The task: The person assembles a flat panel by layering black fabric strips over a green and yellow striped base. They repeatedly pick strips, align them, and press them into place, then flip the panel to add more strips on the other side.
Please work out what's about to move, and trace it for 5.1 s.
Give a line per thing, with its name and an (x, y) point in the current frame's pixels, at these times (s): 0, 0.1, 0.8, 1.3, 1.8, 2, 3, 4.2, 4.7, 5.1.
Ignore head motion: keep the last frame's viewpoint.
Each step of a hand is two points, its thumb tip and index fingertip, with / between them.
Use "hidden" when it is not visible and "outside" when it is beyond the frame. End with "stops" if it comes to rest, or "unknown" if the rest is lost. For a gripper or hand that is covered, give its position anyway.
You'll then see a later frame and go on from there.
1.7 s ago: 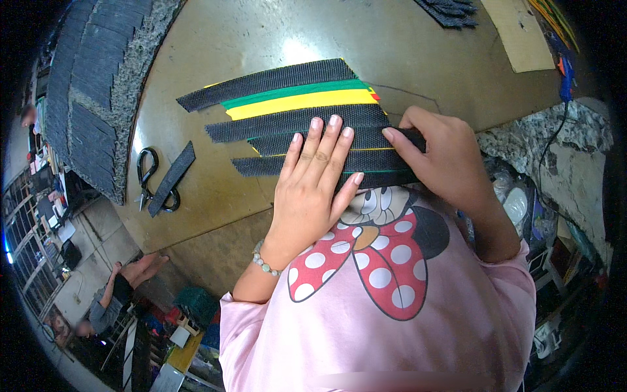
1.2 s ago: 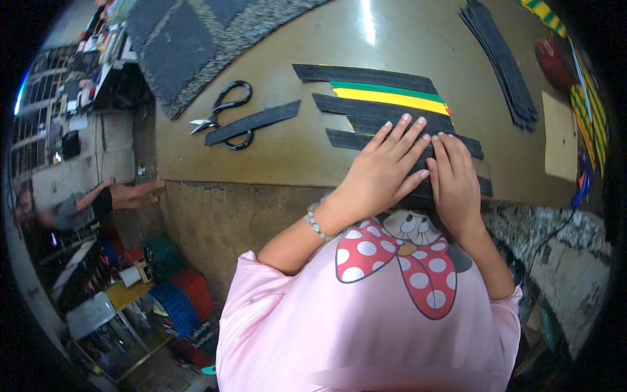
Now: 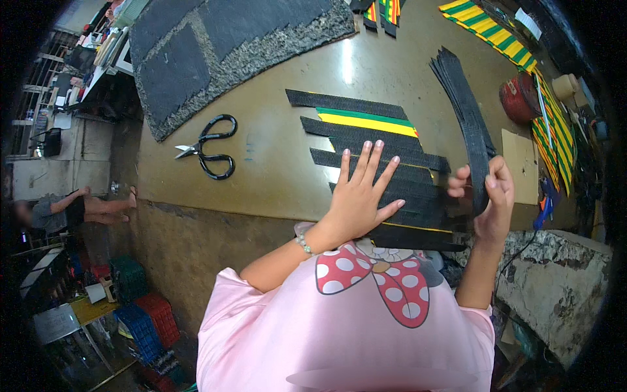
black fabric strip: (478, 171) (476, 180) (354, 146) (350, 145) (347, 148) (347, 149) (359, 153) (370, 158) (375, 161) (377, 161)
left hand: (400, 204)/(394, 158) (398, 215)/(394, 169) (327, 153)/(324, 142) (324, 153)/(325, 138) (324, 160)/(335, 141) (322, 160)/(333, 140) (310, 169)/(337, 144) (354, 179)/(362, 144) (364, 188)/(368, 151) (364, 189)/(372, 155)
right hand: (484, 167)/(480, 171) (489, 188)/(480, 186) (350, 146)/(358, 156) (345, 148)/(361, 155) (343, 151)/(361, 154) (343, 152)/(357, 152) (374, 157)/(387, 158) (369, 157)/(383, 157) (395, 162)/(406, 169) (395, 163)/(405, 169)

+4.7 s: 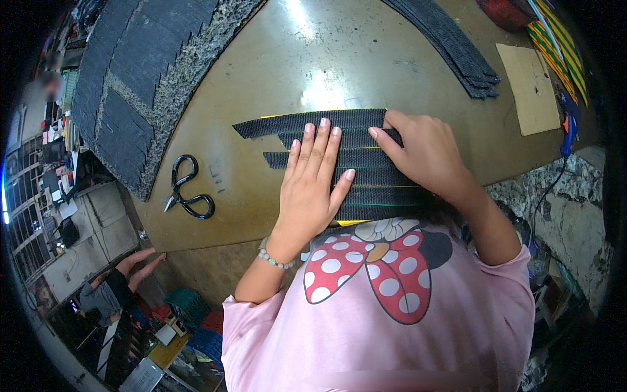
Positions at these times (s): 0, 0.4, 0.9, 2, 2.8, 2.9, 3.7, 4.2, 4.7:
striped panel with black strip backing: (348, 167) (348, 167) (348, 167) (349, 129) (359, 117) stops
black fabric strip: (351, 138) (353, 137) (355, 134) (318, 70) (310, 69) stops
black fabric strip: (372, 176) (372, 176) (372, 176) (358, 146) (386, 155) stops
right hand: (375, 131)/(392, 132) (375, 133)/(392, 132) (389, 129)/(406, 130) (331, 87)/(332, 56) (320, 151)/(321, 123) (323, 151)/(323, 124) (369, 156)/(367, 136) (382, 188)/(380, 167) (480, 157)/(473, 142)

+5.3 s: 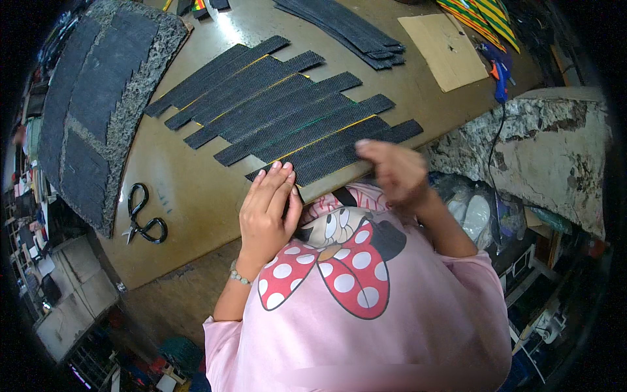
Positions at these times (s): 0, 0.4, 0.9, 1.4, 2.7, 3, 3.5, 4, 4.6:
striped panel with black strip backing: (289, 113) (274, 110) (289, 164) (254, 141) (257, 150) (258, 141) (257, 142) (252, 137) (251, 139)
black fabric strip: (292, 105) (264, 111) hidden hidden hidden hidden hidden hidden hidden
left hand: (291, 190)/(292, 174) (298, 197)/(298, 178) (217, 192)/(201, 169) (254, 104)/(236, 52) (290, 102)/(279, 89) (295, 95)/(283, 84) (286, 88)/(276, 84) (289, 95)/(274, 73) (331, 130)/(302, 100)
right hand: (368, 166)/(363, 152) (333, 198)/(325, 172) (330, 137)/(313, 111) (296, 94)/(293, 87) (292, 96)/(301, 88) (295, 88)/(305, 83) (296, 95)/(297, 90) (319, 93)/(310, 53) (326, 110)/(326, 95)

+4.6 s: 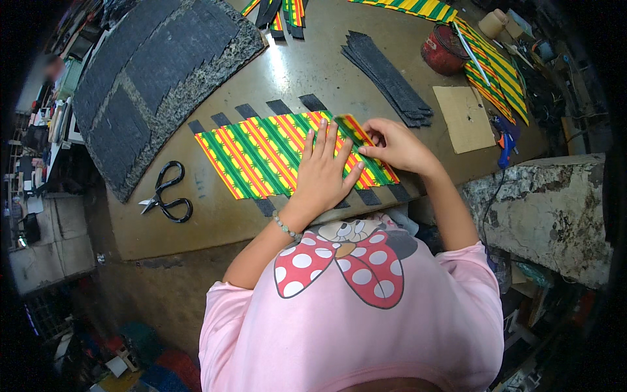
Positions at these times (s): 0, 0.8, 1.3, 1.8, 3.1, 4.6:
striped panel with black strip backing: (294, 157) (285, 159) (285, 159) (285, 159) (286, 167) (278, 164)
green, yellow and red strap: (364, 142) (374, 170) (423, 193) (426, 168) (342, 90) (342, 90)
green, yellow and red strap: hidden hidden hidden hidden (355, 160) (340, 153)
left hand: (363, 167)/(345, 137) (364, 173)/(349, 134) (370, 173)/(352, 128) (379, 179)/(357, 131) (315, 137)/(308, 127) (307, 123)/(301, 114)
right hand: (361, 150)/(364, 138) (381, 183)/(380, 176) (411, 206)/(407, 192) (389, 197)/(389, 189) (322, 131)/(342, 132) (359, 182)/(346, 152)

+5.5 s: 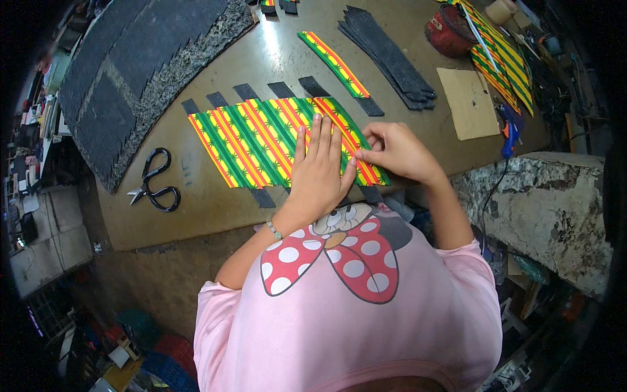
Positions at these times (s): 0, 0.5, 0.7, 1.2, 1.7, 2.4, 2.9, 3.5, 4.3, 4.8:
striped panel with black strip backing: (286, 144) (286, 144) (286, 144) (286, 144) (286, 144) (267, 141) (266, 138) (273, 142) (275, 159) (275, 162)
green, yellow and red strap: (350, 132) (421, 229) (422, 232) (419, 217) (375, 126) (392, 130) (413, 121) (488, 168) (378, 87) (378, 87)
left hand: (355, 161)/(333, 126) (357, 167)/(334, 121) (358, 167)/(334, 121) (359, 167)/(339, 122) (365, 190)/(365, 176) (367, 188)/(362, 185) (365, 171)/(364, 168) (283, 117)/(265, 101) (289, 126)/(269, 93) (293, 130)/(285, 112)
right hand: (359, 157)/(363, 144) (407, 209)/(400, 208) (404, 213)/(400, 213) (396, 215)/(404, 201) (369, 183)/(373, 175) (378, 175)/(375, 163) (395, 153)/(389, 141) (506, 148)/(494, 121) (298, 112)/(296, 108) (299, 120)/(301, 116)

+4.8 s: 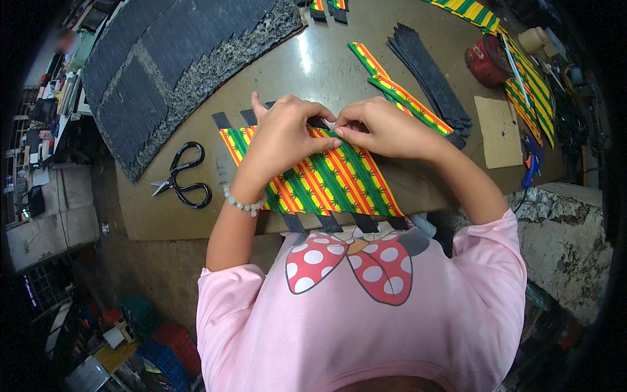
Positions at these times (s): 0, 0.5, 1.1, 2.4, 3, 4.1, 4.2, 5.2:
striped panel with black strip backing: (313, 173) (313, 173) (316, 170) (308, 130) (315, 141) (314, 165) stops
left hand: (332, 143)/(326, 123) (338, 138)/(329, 128) (338, 130)/(332, 125) (276, 90)/(277, 93) (309, 89)/(310, 51) (345, 95)/(341, 90) (346, 94)/(341, 89) (350, 89)/(348, 84)
right hand: (341, 134)/(342, 129) (345, 137)/(348, 132) (348, 130)/(350, 125) (380, 113)/(381, 99) (373, 93)/(368, 88) (350, 95)/(352, 93) stops

